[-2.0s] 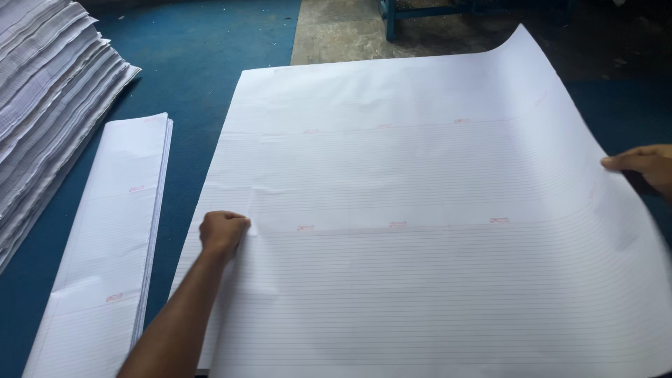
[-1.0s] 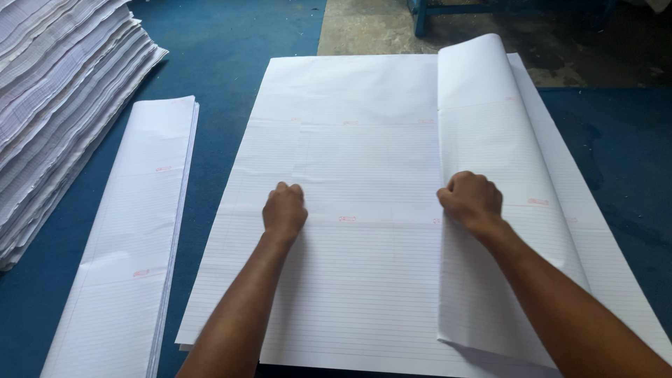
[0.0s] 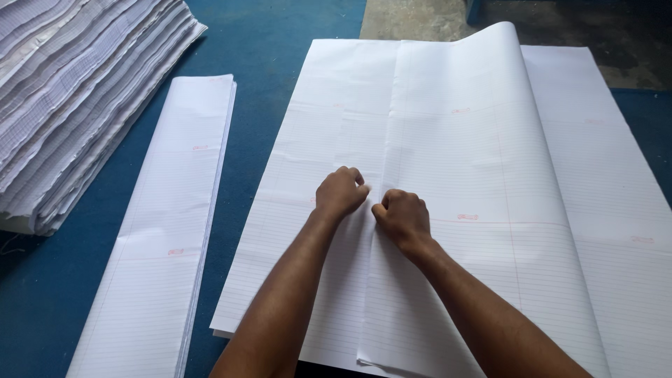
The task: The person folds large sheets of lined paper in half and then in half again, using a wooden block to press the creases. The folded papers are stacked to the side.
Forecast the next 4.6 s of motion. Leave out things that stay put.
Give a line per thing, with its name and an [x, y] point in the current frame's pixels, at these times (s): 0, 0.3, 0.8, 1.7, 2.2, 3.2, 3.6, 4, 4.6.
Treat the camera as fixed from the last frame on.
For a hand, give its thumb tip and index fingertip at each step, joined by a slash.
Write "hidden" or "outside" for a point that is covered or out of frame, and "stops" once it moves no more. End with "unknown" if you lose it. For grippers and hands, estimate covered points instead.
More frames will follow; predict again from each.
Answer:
large sheets of white lined paper: [457, 200] [448, 201] [442, 198] [433, 191] [430, 191] [429, 194] [424, 194] [422, 192] [415, 192]
left hand: [367, 188]/[358, 186] [369, 180]/[360, 184] [356, 180]/[346, 176] [333, 170]/[327, 170] [331, 171]/[325, 170] [326, 173]/[320, 164] [325, 174]/[322, 164] [334, 169]/[338, 163] [374, 184]/[342, 168]
right hand: [377, 208]/[384, 216] [360, 210]/[366, 221] [355, 204]/[359, 209] [493, 178]/[520, 156] [489, 181]/[517, 156] [508, 172]/[518, 156] [492, 181]/[514, 157] [488, 178]/[511, 154] [489, 173]/[502, 160]

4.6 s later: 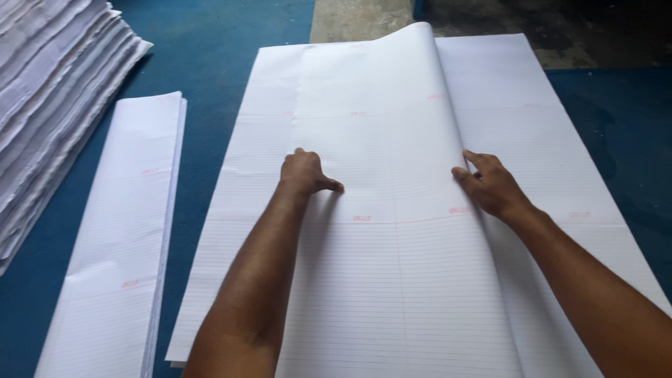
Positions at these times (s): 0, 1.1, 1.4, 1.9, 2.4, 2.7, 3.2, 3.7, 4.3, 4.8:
large sheets of white lined paper: [386, 197] [377, 198] [376, 200] [375, 208] [375, 205] [375, 206] [376, 206] [382, 203] [380, 205] [378, 191]
flat dark wooden block: hidden [645, 263] [647, 270] [649, 149] [478, 118] [445, 129] [447, 148] [460, 157] [461, 126] [450, 103]
left hand: [345, 193]/[312, 179] [339, 190]/[334, 157] [346, 181]/[333, 162] [337, 180]/[326, 156] [338, 182]/[338, 147] [339, 179]/[336, 137] [343, 183]/[341, 139] [344, 184]/[342, 140] [342, 185]/[341, 141] [338, 186]/[340, 141]
right hand: [457, 172]/[469, 158] [629, 273]/[633, 266] [628, 274]/[630, 268] [629, 170]/[639, 154] [471, 127]/[471, 100] [437, 136]/[436, 118] [440, 157]/[434, 139] [453, 164]/[445, 148] [452, 133]/[448, 119] [442, 108]/[441, 93]

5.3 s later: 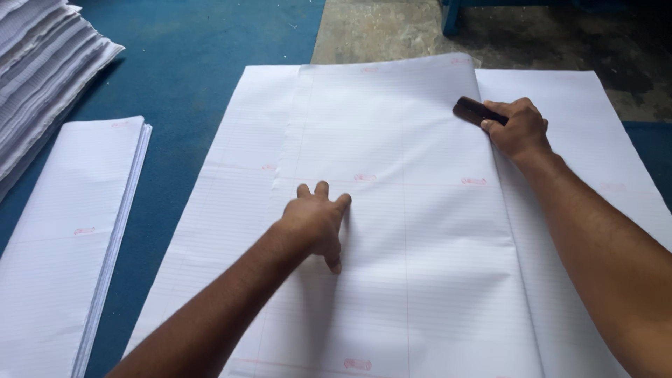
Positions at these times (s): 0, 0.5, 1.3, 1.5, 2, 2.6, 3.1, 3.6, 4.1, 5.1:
large sheets of white lined paper: [388, 257] [387, 240] [386, 242] [388, 247] [389, 268] [384, 267] [386, 259] [386, 262] [391, 273] [392, 257]
flat dark wooden block: [494, 119] [492, 97] [494, 95] [494, 107] [499, 146] [512, 174] [524, 201] [523, 212] [526, 218] [532, 243]
left hand: [334, 276]/[344, 200] [333, 272]/[344, 203] [329, 278]/[342, 209] [331, 279]/[341, 208] [333, 277]/[334, 209] [321, 248]/[338, 198] [332, 243]/[339, 189] [314, 230]/[328, 201] [338, 298]/[332, 213] [338, 281]/[331, 202]
right hand: [482, 125]/[486, 105] [480, 103]/[488, 86] [484, 100]/[489, 84] [483, 113]/[487, 94] [488, 153]/[487, 134] [499, 183]/[497, 161] [507, 211]/[504, 188] [508, 221]/[505, 197] [510, 224]/[508, 199] [513, 250]/[505, 225]

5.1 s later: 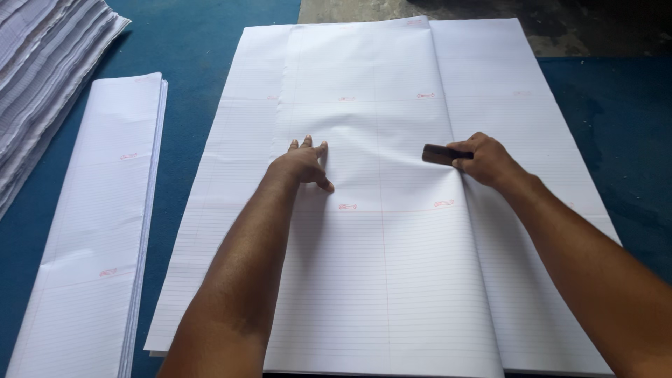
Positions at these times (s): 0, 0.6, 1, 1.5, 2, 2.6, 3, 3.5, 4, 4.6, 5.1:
large sheets of white lined paper: [371, 176] [370, 173] [370, 170] [371, 172] [371, 163] stops
flat dark wooden block: [465, 159] [488, 204] [500, 212] [502, 224] [506, 259] [526, 306] [539, 364] outside outside outside [605, 327]
left hand: [333, 192]/[325, 142] [333, 188]/[323, 144] [329, 195]/[320, 159] [315, 256]/[302, 187] [314, 245]/[301, 180] [315, 236]/[296, 183] [315, 236]/[296, 188] stops
right hand: [452, 164]/[448, 150] [460, 194]/[454, 178] [466, 192]/[461, 176] [468, 195]/[464, 179] [468, 215]/[462, 197] [473, 230]/[466, 213] [477, 255]/[469, 234] [487, 297]/[471, 273] [497, 333]/[472, 309] [512, 362]/[488, 345] [526, 231]/[523, 203]

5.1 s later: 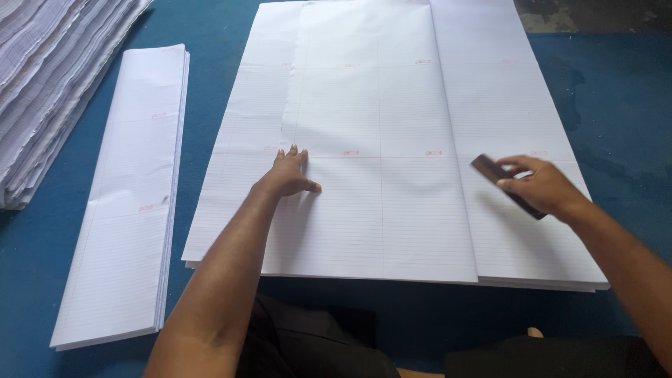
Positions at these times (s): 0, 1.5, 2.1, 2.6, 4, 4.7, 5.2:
large sheets of white lined paper: [370, 126] [394, 150] [403, 145] [389, 152] [380, 155] stops
flat dark wooden block: [509, 188] hidden [551, 211] stops
left hand: [321, 191]/[305, 151] [303, 145]/[302, 142] [327, 147]/[327, 143] [336, 149]/[332, 151] [346, 149]/[340, 153] stops
right hand: [499, 184]/[499, 163] [461, 135]/[466, 135] [445, 101]/[453, 102] [406, 125]/[404, 114] [371, 148]/[395, 122] [394, 143]/[408, 119] [394, 144]/[408, 119]

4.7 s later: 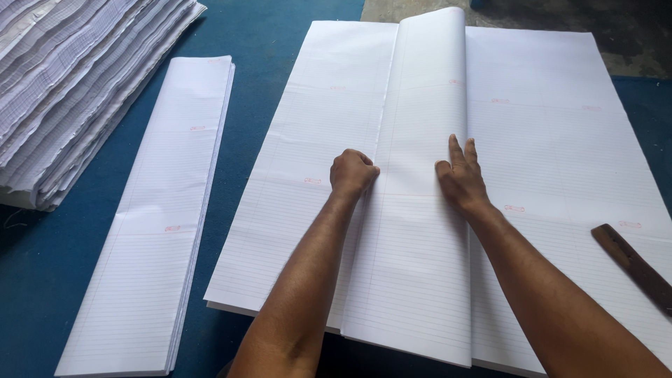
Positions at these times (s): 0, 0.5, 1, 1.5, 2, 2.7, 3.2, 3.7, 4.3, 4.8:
left hand: [378, 169]/[371, 167] [376, 167]/[372, 169] [375, 166]/[371, 168] [370, 169]/[372, 173] [371, 168]/[364, 168] [378, 164]/[365, 167] [376, 164]/[363, 162] [373, 166]/[354, 149] [390, 157]/[388, 157] [411, 147]/[397, 128]
right hand: [439, 164]/[455, 137] [438, 164]/[455, 136] [438, 168]/[454, 139] [438, 168]/[453, 139] [438, 168]/[453, 139] [435, 169]/[450, 141] [435, 170]/[450, 141] [434, 169]/[449, 142] [427, 169]/[444, 142] [424, 167]/[443, 140]

